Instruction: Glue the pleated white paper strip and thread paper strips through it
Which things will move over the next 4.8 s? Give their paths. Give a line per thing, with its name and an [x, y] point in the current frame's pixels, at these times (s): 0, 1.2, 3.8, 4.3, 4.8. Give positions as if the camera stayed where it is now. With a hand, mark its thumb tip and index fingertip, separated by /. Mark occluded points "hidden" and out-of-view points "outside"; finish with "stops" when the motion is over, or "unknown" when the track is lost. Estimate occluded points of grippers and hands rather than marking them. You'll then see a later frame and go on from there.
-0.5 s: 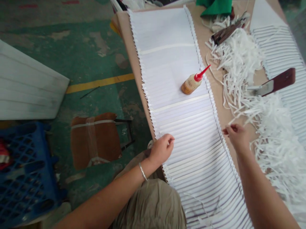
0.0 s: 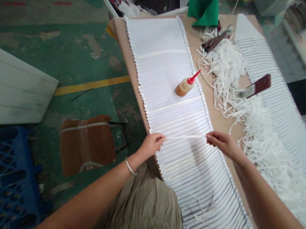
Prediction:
white paper strip: [185, 137] [180, 115] hidden hidden hidden
left hand: [166, 139]/[166, 143] [156, 124]/[155, 127] outside outside outside
right hand: [207, 136]/[206, 141] [202, 108]/[203, 110] outside outside outside

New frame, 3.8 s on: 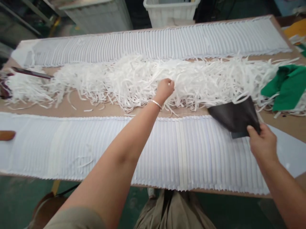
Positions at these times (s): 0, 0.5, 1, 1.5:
black leather piece: [237, 116] [151, 179] [154, 184] [132, 168]
left hand: [168, 85]/[168, 86] [144, 172]/[148, 164] [149, 190]/[140, 180] [151, 181]/[135, 179]
right hand: [247, 127]/[248, 123] [161, 190]/[163, 178] [162, 178]/[157, 177] [147, 161]/[136, 161]

